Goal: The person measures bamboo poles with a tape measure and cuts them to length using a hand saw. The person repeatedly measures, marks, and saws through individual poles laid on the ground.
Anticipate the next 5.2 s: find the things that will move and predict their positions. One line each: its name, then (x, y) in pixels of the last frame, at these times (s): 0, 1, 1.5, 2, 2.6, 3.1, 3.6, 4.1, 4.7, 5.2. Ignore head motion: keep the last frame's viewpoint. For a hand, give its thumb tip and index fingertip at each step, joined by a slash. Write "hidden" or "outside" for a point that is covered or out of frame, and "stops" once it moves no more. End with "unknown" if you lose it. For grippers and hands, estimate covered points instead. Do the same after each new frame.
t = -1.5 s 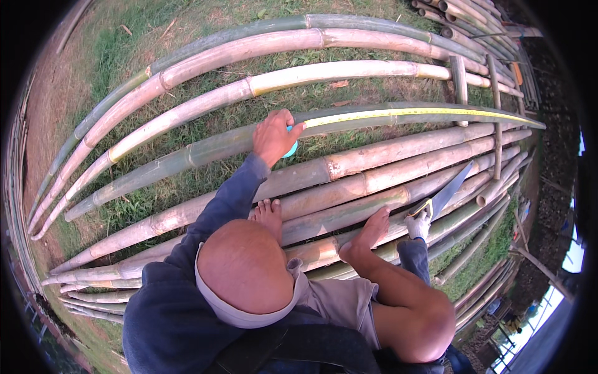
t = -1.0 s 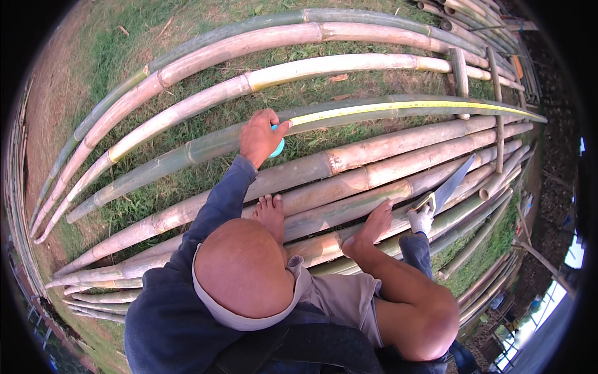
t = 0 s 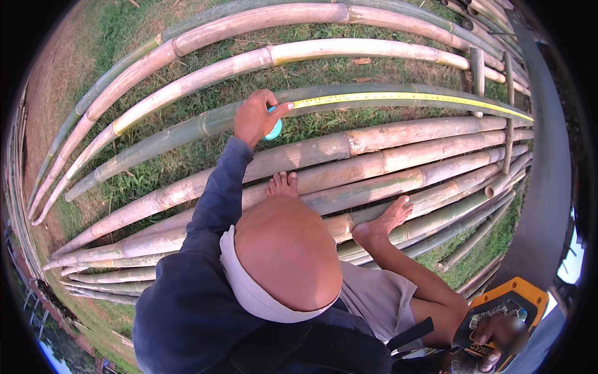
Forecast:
turquoise tape measure: (273, 127) (267, 131) (263, 132) (260, 129) (261, 126) (261, 128) (261, 126) (260, 128) (262, 130) (314, 161)
hand saw with black and yellow handle: (537, 224) (313, 212) (308, 210) (310, 218) (305, 205) (310, 218) (308, 210) (308, 213) (308, 186) (513, 264)
left hand: (291, 108)/(271, 109) (278, 107)/(274, 96) (277, 108)/(276, 92) (277, 105)/(275, 90) (276, 102)/(275, 87) (276, 103)/(274, 88) (274, 102)/(273, 86) (275, 105)/(273, 89) (275, 107)/(273, 92) (334, 151)/(332, 144)
right hand: (388, 198)/(399, 198) (305, 277)/(316, 270) (299, 282)/(309, 262) (314, 280)/(310, 262) (305, 283)/(308, 262) (310, 284)/(313, 263) (307, 280)/(312, 264) (308, 276)/(310, 262) (302, 267)/(317, 256) (463, 366)/(469, 345)

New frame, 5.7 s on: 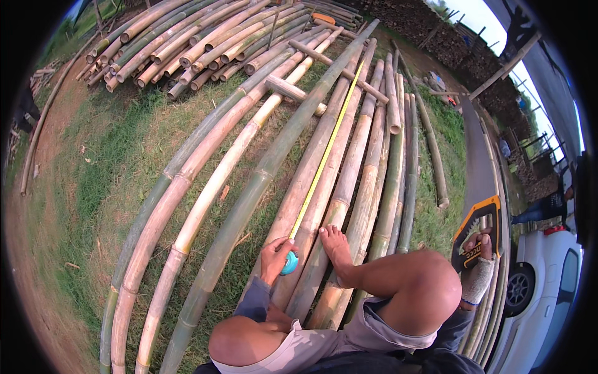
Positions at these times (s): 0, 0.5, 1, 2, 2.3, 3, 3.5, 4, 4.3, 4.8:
turquoise tape measure: (288, 263) (276, 284) (270, 302) (258, 300) (288, 269) (407, 242) hidden hidden hidden hidden
hand saw with black and yellow handle: (479, 187) (394, 242) (379, 230) (382, 238) (379, 233) (375, 228) stops
short bamboo block: (294, 94) (294, 94) (294, 94) (294, 94) (294, 94) (294, 94) (294, 94) (290, 95) (287, 98) (285, 102)
left hand: (291, 241)/(292, 241) (279, 264)/(282, 266) (275, 282)/(278, 287) (255, 281)/(262, 286) (288, 260)/(288, 261) (257, 273)/(240, 252) (207, 317)/(180, 292) (206, 322)/(183, 306) (206, 324)/(184, 309) (201, 326)/(178, 308)
right hand: (486, 237)/(483, 234) (361, 292)/(369, 296) (322, 269)/(326, 261) (322, 274)/(327, 265) (331, 272)/(338, 263) (411, 242)/(407, 243) (352, 172)/(357, 158) (311, 115)/(316, 104) stops

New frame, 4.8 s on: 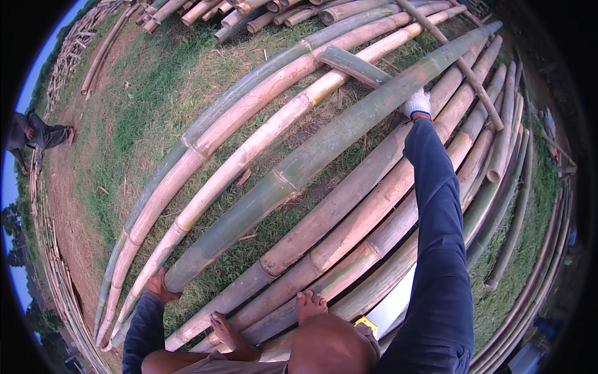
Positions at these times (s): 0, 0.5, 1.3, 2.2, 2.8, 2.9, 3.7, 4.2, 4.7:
long green bamboo pole: (243, 215) (215, 243) (206, 257) (209, 256) (204, 256) (203, 254) (209, 251) (213, 247) (207, 242)
short bamboo block: (366, 74) (351, 89) (186, 252) (191, 256) (195, 258) (195, 255) (195, 261) stops
left hand: (181, 297)/(168, 273) (183, 291)/(174, 271) (195, 279)/(181, 262) (196, 280)/(181, 263) (196, 280)/(180, 262) (195, 278)/(180, 259) (203, 281)/(184, 253) (199, 278)/(184, 255) (192, 279)/(181, 249)
right hand: (398, 102)/(405, 86) (382, 126)/(386, 118) (223, 282)/(246, 254) (229, 284)/(251, 264) (223, 291)/(242, 270) (224, 288)/(242, 268) (239, 288)/(259, 267) (349, 332)/(375, 322) (353, 328)/(367, 319)

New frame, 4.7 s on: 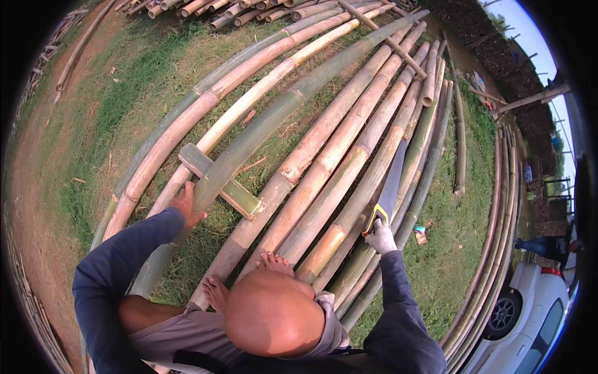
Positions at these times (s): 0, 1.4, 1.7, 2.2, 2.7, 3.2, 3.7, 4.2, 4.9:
hand saw with black and yellow handle: (389, 192) (225, 205) (232, 211) (232, 203) (218, 195) (208, 191) (222, 184) (213, 197) (227, 213)
left hand: (205, 215)/(192, 183) (217, 203)/(206, 175) (219, 201)/(210, 173) (219, 199)/(211, 170) (218, 199)/(209, 172) (216, 198)/(204, 172) (212, 201)/(195, 175) (210, 197)/(196, 173) (212, 194)/(196, 171)
right hand: (367, 236)/(375, 224) (275, 242)/(272, 220) (280, 253)/(277, 224) (284, 246)/(276, 217) (268, 231)/(259, 202) (258, 224)/(250, 197) (255, 233)/(249, 203) (264, 234)/(256, 205) (282, 252)/(276, 228)

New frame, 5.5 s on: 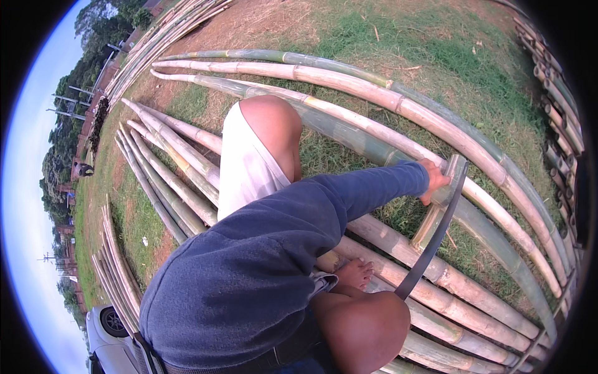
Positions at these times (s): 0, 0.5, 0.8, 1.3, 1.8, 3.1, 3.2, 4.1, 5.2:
hand saw with black and yellow handle: (430, 252) (439, 242) (452, 210) (439, 228) (429, 243) (429, 335) (431, 326) stops
long green bamboo pole: (453, 206) (454, 204) (453, 203) (448, 200) (445, 200) (433, 207) (435, 205) (441, 201) (432, 208)
short bamboo block: (440, 204) (440, 204) (440, 204) (440, 204) (440, 204) (440, 204) (440, 204) (439, 206) (433, 226)
left hand: (423, 203)/(442, 181) (425, 203)/(442, 182) (425, 204)/(442, 182) (424, 202)/(441, 181) (420, 203)/(436, 179) (405, 207)/(423, 187) (409, 204)/(426, 183) (411, 197)/(431, 175) (408, 207)/(426, 188)
right hand: (404, 278)/(417, 272) (416, 271)/(430, 266) (420, 256)/(439, 249) (401, 275)/(421, 268) (391, 281)/(411, 275) (396, 326)/(415, 338) (384, 318)/(410, 320) (409, 230)/(435, 235) (409, 250)/(432, 257)

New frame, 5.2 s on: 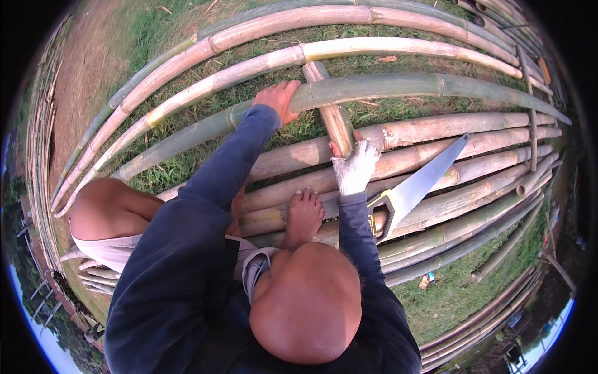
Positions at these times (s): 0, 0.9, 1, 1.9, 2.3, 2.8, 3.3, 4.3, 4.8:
long green bamboo pole: (320, 93) (322, 94) (323, 89) (315, 101) (319, 99) (333, 95) (331, 88) (314, 100) (314, 100)
short bamboo block: (330, 109) (316, 107) (310, 108) (316, 118) (316, 118) (321, 111) (332, 113) (316, 115) (310, 115)
long pale bamboo pole: (150, 120) (150, 120) (150, 120) (150, 120) (150, 120) (150, 120) (150, 120) (150, 120) (151, 134)
left hand: (297, 114)/(298, 84) (301, 115)/(302, 82) (301, 111)/(302, 77) (294, 121)/(292, 91) (300, 119)/(297, 90) (307, 125)/(307, 91) (300, 120)/(301, 87) (266, 79)/(256, 52) (274, 76)/(259, 75)
right hand: (331, 147)/(358, 133) (318, 149)/(346, 128) (313, 147)/(339, 126) (378, 194)/(399, 189) (365, 198)/(382, 191) (320, 131)/(348, 114) (326, 122)/(349, 110) (311, 132)/(336, 121) (305, 129)/(330, 115)

